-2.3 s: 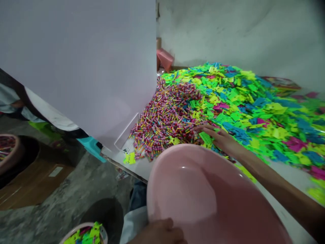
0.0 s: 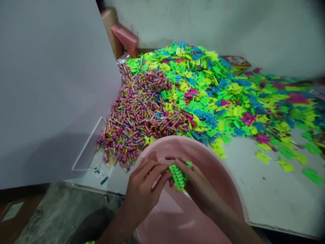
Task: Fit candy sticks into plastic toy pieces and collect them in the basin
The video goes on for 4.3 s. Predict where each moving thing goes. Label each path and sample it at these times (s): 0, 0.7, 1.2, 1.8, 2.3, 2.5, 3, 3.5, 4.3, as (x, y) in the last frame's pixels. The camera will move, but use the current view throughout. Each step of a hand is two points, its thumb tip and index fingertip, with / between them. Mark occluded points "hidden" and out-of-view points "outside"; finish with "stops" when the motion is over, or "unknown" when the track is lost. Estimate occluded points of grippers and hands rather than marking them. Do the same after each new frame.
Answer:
green plastic toy piece: (179, 176) (181, 177) (178, 180) (175, 176) (175, 177) (175, 178) (176, 183) (178, 184) (181, 185)
pink-wrapped candy stick: (166, 170) (159, 173) (163, 178) (161, 171) (163, 167) (163, 168) (164, 172) (166, 176) (170, 184)
left hand: (168, 175)/(173, 169) (164, 177)/(169, 171) (160, 185)/(168, 174) (164, 179)/(167, 173) (177, 190)/(168, 172) (177, 192)/(169, 177) (176, 196)/(169, 180) (177, 197)/(172, 185) (176, 190)/(187, 175)
right hand: (175, 159)/(166, 159) (177, 172)/(178, 181) (174, 173)/(176, 184) (175, 170)/(174, 178) (177, 175)/(172, 176) (177, 177)/(174, 180) (178, 181)/(178, 186) (181, 185)/(182, 190) (187, 182)/(180, 181)

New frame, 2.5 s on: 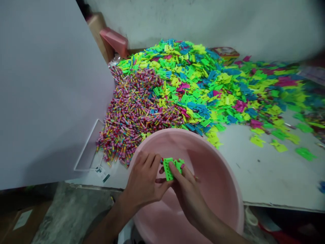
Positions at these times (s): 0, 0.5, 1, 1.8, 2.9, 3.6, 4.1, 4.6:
green plastic toy piece: (173, 168) (174, 173) (176, 173) (180, 173) (164, 171) stops
pink-wrapped candy stick: (161, 160) (162, 164) (164, 167) (168, 174) (151, 173) stops
green plastic toy piece: hidden hidden hidden hidden hidden hidden (190, 117) (188, 128)
left hand: (172, 178)/(164, 165) (172, 182)/(165, 169) (173, 182)/(168, 173) (170, 176)/(180, 161) (129, 134)/(135, 136) (132, 136)/(135, 131) (131, 134)/(135, 132) (132, 119)/(131, 119)
right hand: (170, 163)/(168, 167) (171, 167)/(172, 172) (174, 170)/(176, 175) (179, 167)/(174, 167) (193, 136)/(189, 135) (182, 128)/(183, 125) (192, 115)/(193, 114) (189, 129)/(191, 125)

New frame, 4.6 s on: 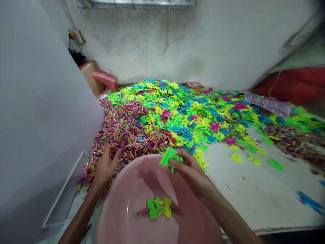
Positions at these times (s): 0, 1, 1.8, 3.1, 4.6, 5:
green plastic toy piece: (170, 158) (163, 179) (167, 179) (163, 196) stops
pink-wrapped candy stick: hidden (143, 177) (149, 185) (143, 190) hidden hidden
blue plastic toy piece: hidden hidden hidden hidden (167, 182) (161, 176)
left hand: (120, 150)/(118, 150) (150, 178)/(153, 171) (152, 186)/(153, 176) (156, 192)/(153, 192) (154, 181)/(157, 173) (151, 180)/(154, 172)
right hand: (170, 159)/(172, 154) (163, 178)/(155, 170) (163, 184)/(160, 177) (161, 194)/(160, 203) (164, 166)/(160, 173) (165, 170)/(153, 166)

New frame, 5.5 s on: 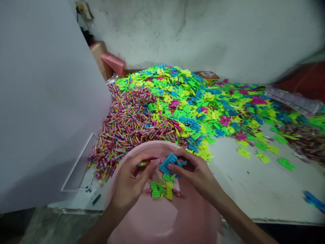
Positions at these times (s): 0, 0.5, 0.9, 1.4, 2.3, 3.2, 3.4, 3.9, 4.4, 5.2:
blue plastic toy piece: (170, 164) (173, 165) (173, 168) (170, 170) (174, 173) (167, 174) (168, 174) (165, 169) stops
pink-wrapped candy stick: (149, 163) (156, 168) (160, 168) (153, 171) (158, 169) (157, 174) (157, 176) (153, 171) stops
blue plastic toy piece: hidden hidden hidden hidden hidden hidden hidden (195, 144) (195, 143) (166, 163)
left hand: (158, 161)/(160, 161) (159, 171)/(162, 165) (159, 171)/(163, 169) (160, 175)/(163, 174) (159, 173)/(167, 166) (170, 183)/(159, 171) (165, 182)/(159, 164) (118, 159)/(122, 153) (122, 150)/(122, 150) (156, 156)/(156, 151)
right hand: (168, 164)/(167, 157) (169, 168)/(167, 165) (170, 171)/(169, 169) (166, 168)/(168, 171) (168, 170)/(174, 176) (162, 167)/(166, 175) (173, 162)/(171, 168) (193, 146)/(193, 146) (198, 138)/(197, 140) (172, 158)/(164, 150)

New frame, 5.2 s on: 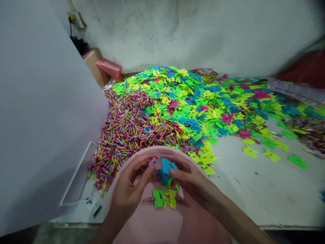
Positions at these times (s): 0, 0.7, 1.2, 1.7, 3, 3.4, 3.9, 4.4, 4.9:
blue plastic toy piece: (167, 169) (171, 170) (173, 173) (169, 171) (169, 178) (169, 175) (168, 173) (168, 173) hidden
pink-wrapped candy stick: (152, 163) (152, 174) (156, 174) (152, 174) (158, 171) (157, 172) (155, 172) (155, 172) hidden
yellow plastic toy piece: hidden hidden hidden hidden hidden hidden (186, 135) (187, 130) (168, 173)
pink-wrapped candy stick: hidden hidden hidden hidden hidden hidden hidden (104, 150) (147, 161)
left hand: (152, 166)/(153, 160) (160, 175)/(158, 172) (159, 177)/(159, 172) (155, 174)/(155, 176) (169, 190)/(156, 169) (168, 190)/(161, 174) (115, 166)/(115, 165) (111, 151)/(107, 153) (152, 165)/(156, 158)
right hand: (169, 169)/(161, 159) (167, 170)/(164, 167) (169, 179)/(165, 177) (162, 169)/(163, 169) (161, 172)/(165, 179) (162, 170)/(166, 177) (183, 138)/(182, 136) (193, 125)/(188, 128) (163, 170)/(157, 161)

